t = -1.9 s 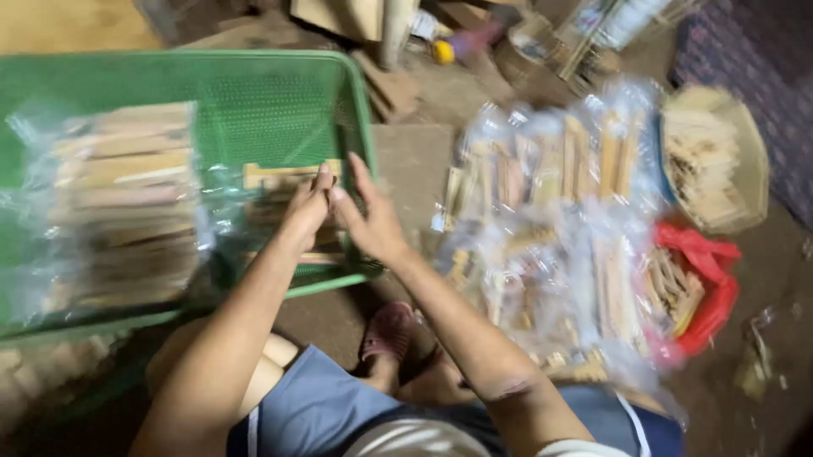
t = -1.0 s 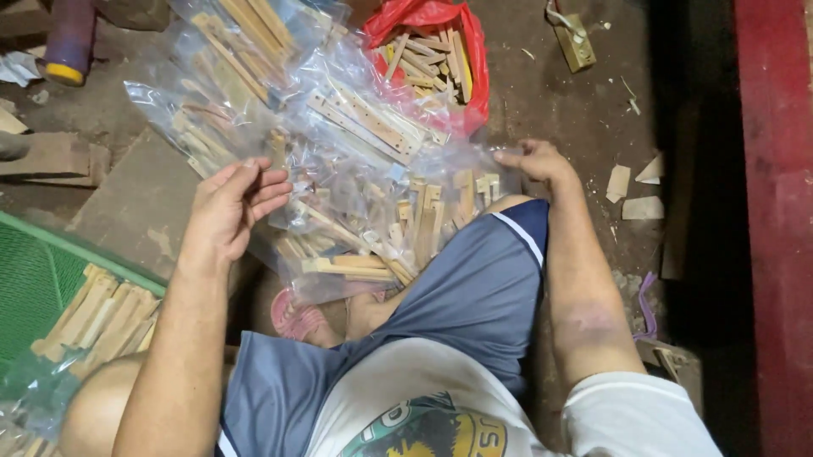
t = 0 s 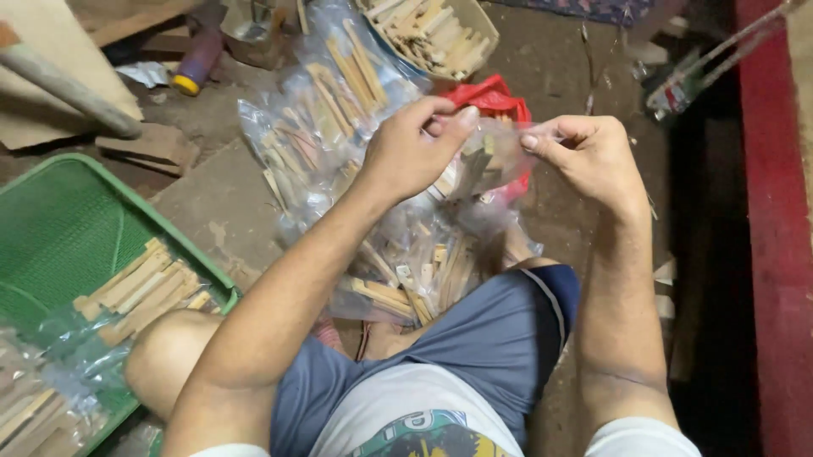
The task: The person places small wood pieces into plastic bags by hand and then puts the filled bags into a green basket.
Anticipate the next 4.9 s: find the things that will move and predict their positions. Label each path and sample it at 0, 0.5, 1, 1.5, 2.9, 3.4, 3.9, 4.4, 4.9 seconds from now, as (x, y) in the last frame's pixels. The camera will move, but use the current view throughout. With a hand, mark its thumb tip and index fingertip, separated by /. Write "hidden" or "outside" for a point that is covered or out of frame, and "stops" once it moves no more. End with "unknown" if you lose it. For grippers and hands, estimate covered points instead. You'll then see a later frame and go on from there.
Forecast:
clear plastic bag of long wood pieces: (486, 160) (385, 175) (381, 197) (381, 198) (391, 150) (392, 163) (393, 174) (396, 174) (415, 166)
left hand: (474, 122)/(457, 112) (383, 155)/(385, 163) (385, 157)/(386, 167) (390, 166)/(392, 170) (420, 212)/(409, 179) (393, 188)/(373, 157) (394, 182)/(358, 166) (364, 174)/(363, 172) (400, 133)/(396, 142)
right hand: (531, 146)/(532, 138) (415, 160)/(417, 128) (397, 195)/(396, 166) (397, 207)/(397, 181) (408, 65)/(406, 74) (422, 110)/(426, 123) (413, 148)/(421, 170) (416, 147)/(417, 164) (454, 120)/(446, 137)

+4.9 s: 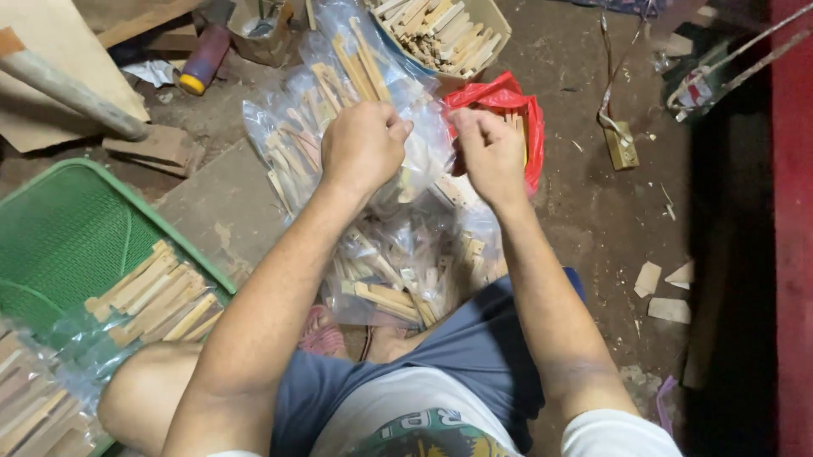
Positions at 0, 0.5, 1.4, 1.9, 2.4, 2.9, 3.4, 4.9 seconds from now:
clear plastic bag of long wood pieces: (419, 163) (417, 156) (412, 156) (409, 160) (410, 158) (401, 166) (400, 170) (392, 167)
flat wood strip with holes: hidden hidden hidden hidden (515, 103) (461, 117) (403, 148) hidden
left hand: (403, 129)/(399, 138) (410, 118)/(409, 124) (408, 119)/(411, 121) (407, 117)/(410, 118) (411, 112)/(410, 126) (399, 117)/(400, 130) (399, 121)/(403, 124) (404, 110)/(407, 117)
right hand: (460, 113)/(452, 132) (496, 150)/(497, 146) (492, 156)/(496, 150) (492, 155)/(494, 155) (584, 116)/(581, 109) (536, 110)/(532, 109) (415, 136)/(414, 136) (406, 133)/(404, 115)

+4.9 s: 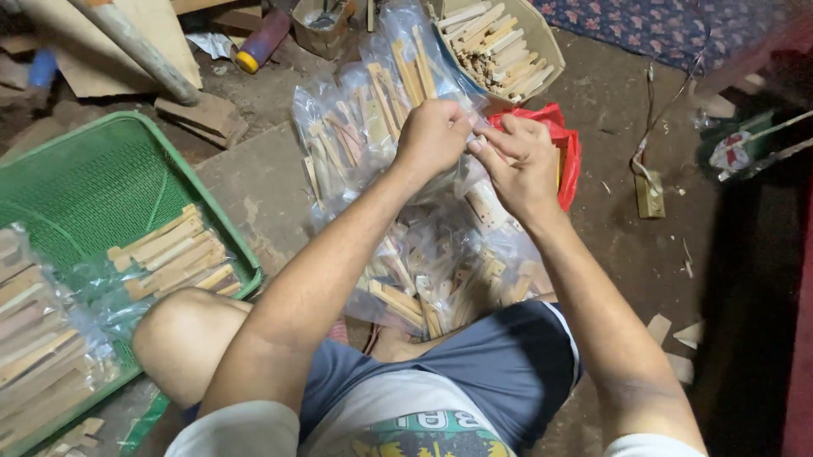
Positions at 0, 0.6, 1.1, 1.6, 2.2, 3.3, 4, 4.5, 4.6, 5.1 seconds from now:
clear plastic bag of long wood pieces: (450, 175) (443, 174) (455, 138) (452, 138) (445, 141) (452, 137) (484, 81) (469, 76) (469, 75) (447, 129)
plain wood stick: hidden hidden hidden hidden hidden hidden hidden (575, 48) (589, 41) (491, 88)
left hand: (469, 123)/(470, 130) (455, 122)/(453, 127) (457, 103)/(457, 109) (451, 101)/(453, 104) (448, 99)/(450, 103) (455, 90)/(454, 94) (478, 43)/(486, 49) (463, 38)/(471, 43) (464, 34)/(472, 40) (465, 60)/(464, 76)
right hand: (473, 145)/(475, 128) (473, 149)/(467, 134) (528, 98)/(537, 96) (535, 88)/(533, 95) (541, 79)/(547, 82) (534, 113)/(532, 115) (532, 81)/(541, 84) (562, 76)/(565, 73) (577, 62)/(580, 64) (521, 101)/(527, 80)

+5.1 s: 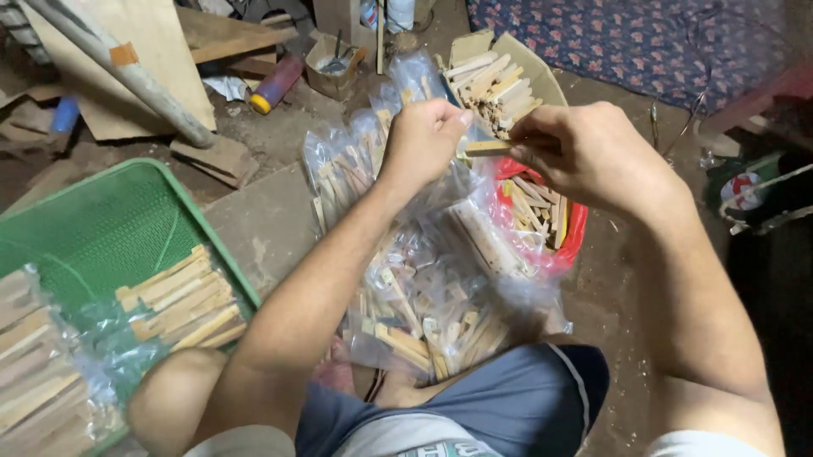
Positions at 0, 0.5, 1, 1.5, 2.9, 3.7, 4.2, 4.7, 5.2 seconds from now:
clear plastic bag of long wood pieces: (447, 180) (439, 191) (426, 198) (401, 207) (359, 158) (126, 286) (120, 300) (139, 269) (167, 255)
left hand: (464, 118)/(463, 131) (454, 134)/(457, 141) (432, 152)/(435, 158) (412, 162)/(415, 167) (357, 245)/(345, 214) (3, 319)/outside outside (34, 281)/(49, 285) (122, 259)/(86, 267)
right hand: (518, 159)/(523, 140) (458, 184)/(457, 163) (456, 179)/(462, 165) (446, 203)/(451, 189) (360, 193)/(366, 157) (177, 283)/(178, 286) (153, 270)/(159, 263) (165, 253)/(174, 251) (182, 235)/(176, 233)

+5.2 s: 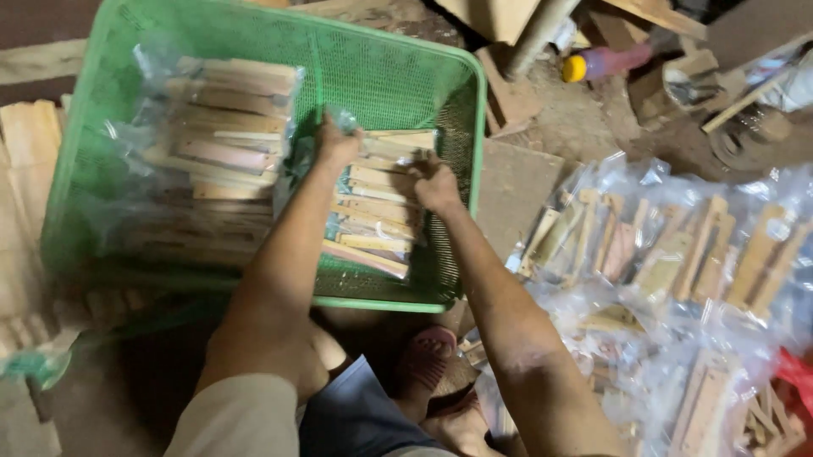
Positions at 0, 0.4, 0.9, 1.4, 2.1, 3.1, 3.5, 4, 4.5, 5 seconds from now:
clear plastic bag with tiny wood pieces: hidden hidden hidden outside outside (552, 329) (483, 330) (472, 334) (479, 346) (462, 321)
left hand: (364, 134)/(333, 115) (493, 189)/(479, 165) (666, 402)/(663, 364) (681, 437)/(678, 408) (646, 407)/(642, 381) (537, 314)/(534, 305) (480, 308)/(477, 312) (461, 306)/(473, 299) (470, 321)/(479, 314) (474, 298)/(429, 245)
right hand: (427, 156)/(423, 150) (534, 257)/(551, 236) outside outside outside (619, 340)/(614, 329) (520, 316)/(531, 319) (502, 323)/(502, 314) (498, 327)/(501, 318) (477, 301)/(488, 301)

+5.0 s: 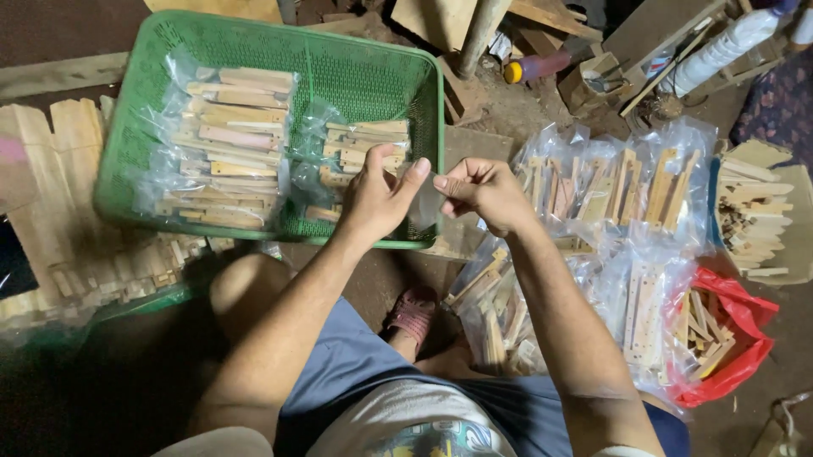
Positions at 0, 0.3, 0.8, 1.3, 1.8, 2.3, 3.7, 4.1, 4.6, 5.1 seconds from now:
clear plastic bag with tiny wood pieces: (427, 203) (421, 212) (427, 198) (437, 199) (433, 202) (445, 200) (456, 204) (461, 203) (466, 203) (497, 171)
left hand: (431, 166)/(398, 151) (426, 186)/(423, 184) (423, 184)/(399, 169) (415, 194)/(424, 178) (427, 177)/(435, 178) (436, 187)/(444, 179) (443, 188)/(444, 192) (453, 188)/(460, 182) (441, 199)/(442, 190) (488, 132)/(487, 143)
right hand: (437, 181)/(446, 187) (433, 189)/(442, 195) (449, 177)/(459, 188) (461, 176)/(472, 185) (460, 180)/(466, 167) (455, 185)/(459, 181) (472, 187)/(478, 190) (473, 181)/(479, 182) (487, 180)/(491, 176) (572, 186)/(573, 129)

